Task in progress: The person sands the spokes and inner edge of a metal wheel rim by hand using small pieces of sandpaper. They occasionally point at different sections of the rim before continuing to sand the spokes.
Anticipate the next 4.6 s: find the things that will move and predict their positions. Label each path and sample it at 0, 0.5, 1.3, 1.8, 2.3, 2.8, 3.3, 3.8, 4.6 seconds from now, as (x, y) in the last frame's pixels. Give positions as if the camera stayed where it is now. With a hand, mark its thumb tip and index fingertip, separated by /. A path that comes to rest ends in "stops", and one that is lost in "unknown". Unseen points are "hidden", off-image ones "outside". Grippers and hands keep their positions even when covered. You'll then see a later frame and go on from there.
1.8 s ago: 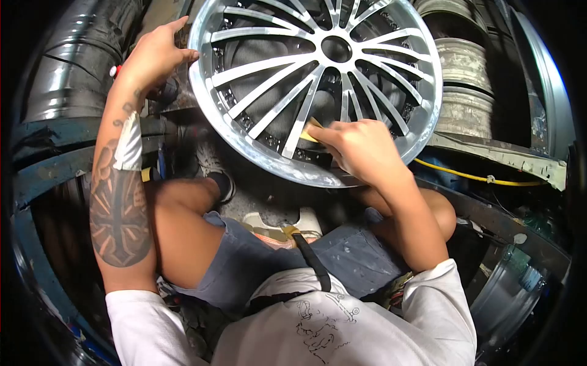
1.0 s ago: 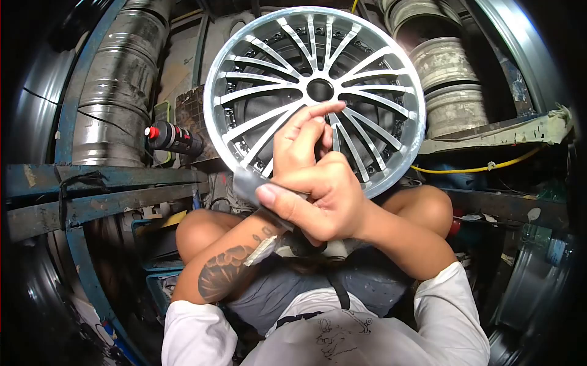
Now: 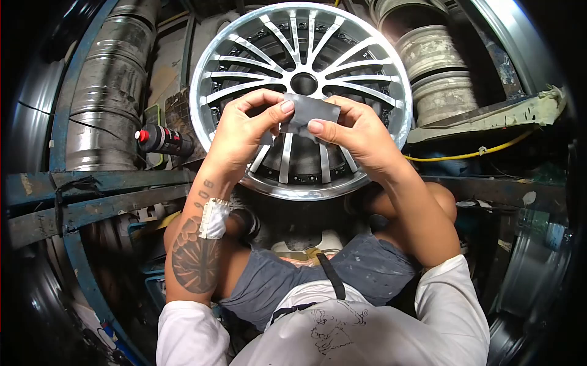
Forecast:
worn gray and yellow sandpaper piece: (309, 116) (305, 139) (287, 163) (277, 163) (287, 156) (291, 157) (289, 164) (283, 162) (288, 168)
dark gray and yellow sandpaper piece: (266, 136) (243, 99) hidden hidden hidden hidden hidden hidden hidden
left hand: (293, 105)/(291, 108) (256, 109)/(243, 90) (201, 117)/(192, 107) (200, 118)/(189, 109) (204, 119)/(192, 111) (203, 119)/(192, 108) (197, 117)/(189, 108) (195, 115)/(188, 108) (202, 123)/(192, 97)
right hand: (310, 123)/(303, 120) (302, 153)/(303, 142) (305, 166)/(287, 160) (297, 165)/(281, 160) (298, 163)/(285, 159) (307, 162)/(294, 160) (305, 166)/(288, 164) (299, 166)/(282, 163) (302, 177)/(294, 171)

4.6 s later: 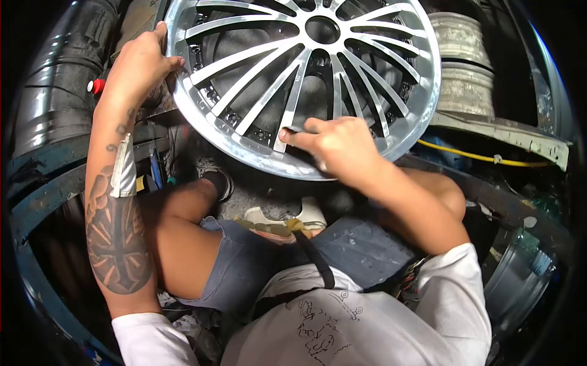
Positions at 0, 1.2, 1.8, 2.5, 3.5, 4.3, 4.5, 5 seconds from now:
worn gray and yellow sandpaper piece: (290, 134) (289, 140) (316, 134) (317, 128) (289, 121) (293, 148) (290, 141) (285, 142)
left hand: (175, 64)/(165, 30) (175, 60)/(160, 43) (173, 56)/(161, 33) (168, 56)/(160, 41) (165, 52)/(161, 42) (165, 52)/(163, 48) stops
right hand: (308, 148)/(296, 138) (309, 158)/(296, 150) (311, 136)/(316, 133) (322, 116)/(296, 117) (300, 141)/(286, 130) (314, 150)/(284, 141) (308, 151)/(282, 142) (307, 147)/(280, 139)

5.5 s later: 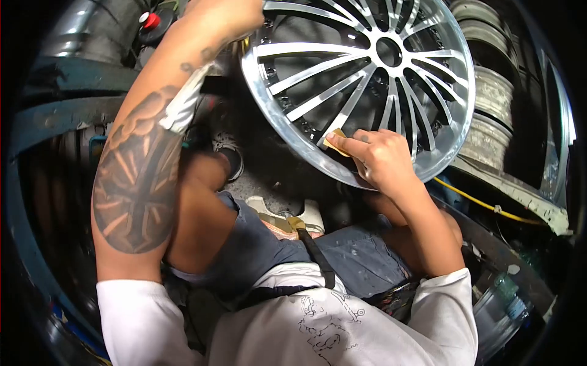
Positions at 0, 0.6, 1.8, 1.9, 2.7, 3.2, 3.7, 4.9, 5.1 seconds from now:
worn gray and yellow sandpaper piece: (335, 141) (330, 141) (340, 146) (342, 144) (346, 134) (350, 132) (392, 140) (344, 130) (347, 133)
left hand: (264, 17)/(257, 5) (256, 26)/(254, 8) (254, 25)/outside (252, 19)/outside (256, 29)/(254, 3) (253, 13)/outside (377, 125)/(374, 121) (259, 22)/(256, 11) (255, 20)/(253, 9)
right hand: (355, 151)/(333, 137) (346, 148)/(329, 136) (351, 152)/(329, 147) (353, 150)/(331, 143) (354, 139)/(346, 127) (366, 138)/(352, 128) (390, 137)/(375, 128) (360, 147)/(343, 123) (364, 148)/(346, 126)

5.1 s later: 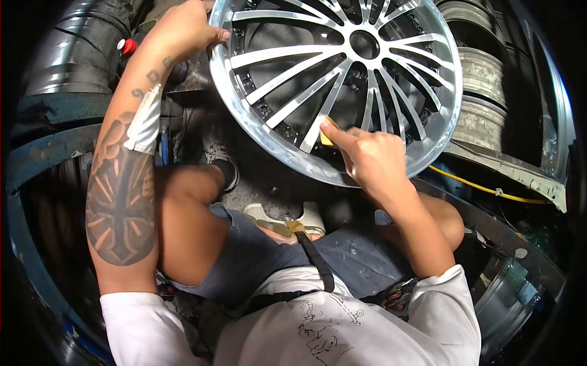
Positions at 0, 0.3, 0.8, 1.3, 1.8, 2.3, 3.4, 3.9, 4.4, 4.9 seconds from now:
worn gray and yellow sandpaper piece: (327, 133) (338, 133) (328, 141) (332, 140) (335, 145) (319, 147) (361, 142) (364, 133) (329, 129) (312, 141)
left hand: (222, 33)/(220, 22) (222, 32)/(216, 10) (226, 34)/(220, 7) (221, 32)/(221, 17) (226, 35)/(225, 19) (225, 35)/(222, 20) (304, 105)/(316, 84) (332, 116)/(332, 104) (249, 23)/outside (215, 33)/(203, 19)
right hand: (347, 146)/(325, 125) (351, 145)/(329, 122) (346, 151)/(325, 133) (350, 147)/(329, 130) (347, 148)/(323, 141) (340, 150)/(313, 144) (351, 145)/(349, 132) (362, 133)/(337, 126) (338, 151)/(334, 138) (341, 152)/(311, 143)

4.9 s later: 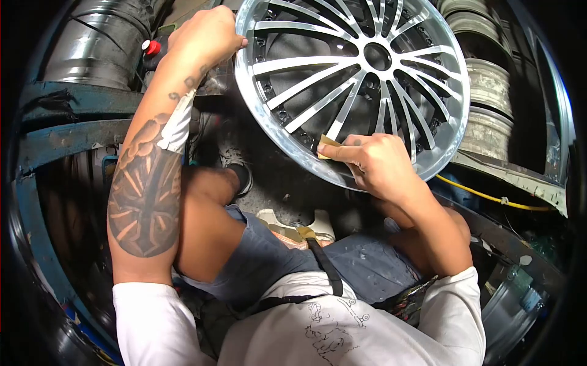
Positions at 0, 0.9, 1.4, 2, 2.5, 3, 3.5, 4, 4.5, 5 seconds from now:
worn gray and yellow sandpaper piece: (327, 147) (332, 150) (334, 142) (335, 134) (365, 127) (354, 144) (344, 161) stops
dark gray and yellow sandpaper piece: hidden hidden hidden hidden hidden hidden hidden (381, 101) (410, 119) (348, 146)
dark gray and yellow sandpaper piece: hidden hidden hidden hidden hidden (359, 116) (350, 122) (350, 138) (383, 150) (364, 216)
left hand: (239, 41)/(227, 26) (240, 35)/(225, 31) (244, 33)/(226, 36) (246, 41)/(231, 28) (300, 19)/(285, 0) (355, 43)/(393, 67) (340, 47)/(376, 66) (338, 61)/(373, 83) (380, 118)/(378, 122) (362, 249)/(355, 232)
right hand: (354, 158)/(327, 149) (355, 163)/(327, 156) (352, 159)/(332, 144) (360, 149)/(345, 136) (390, 151)/(383, 138) (402, 115)/(401, 96) (372, 147)/(364, 86) (388, 124)/(392, 64) (407, 142)/(389, 105) (357, 168)/(349, 152)

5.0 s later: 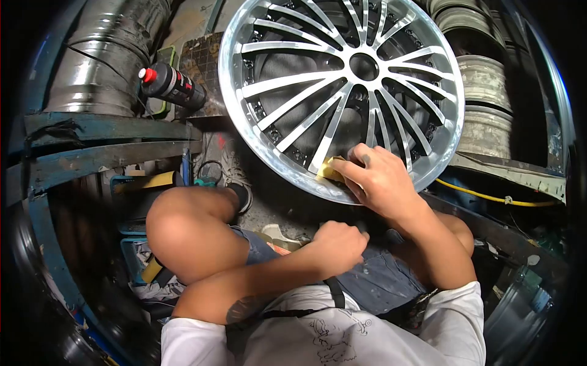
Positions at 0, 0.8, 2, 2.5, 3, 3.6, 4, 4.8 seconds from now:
dark gray and yellow sandpaper piece: (338, 161) (348, 121) (326, 165) (327, 164) (327, 164) (328, 164) (332, 159) (329, 164)
dark gray and yellow sandpaper piece: (361, 228) (392, 234) hidden hidden hidden (272, 68) (248, 46) (272, 67)
left hand: (360, 261)/(353, 244) (377, 259)/(380, 252) (419, 282)/(408, 281) (362, 248)/(361, 242) (328, 222)/(352, 199) (299, 56)/(286, 23) (274, 43)/(270, 25) (300, 77)/(290, 58)
right hand: (349, 181)/(338, 166) (352, 132)/(358, 118) (339, 181)/(316, 163) (343, 182)/(323, 164) (362, 183)/(340, 167) (346, 179)/(323, 165) (351, 173)/(328, 163) (345, 177)/(323, 166)

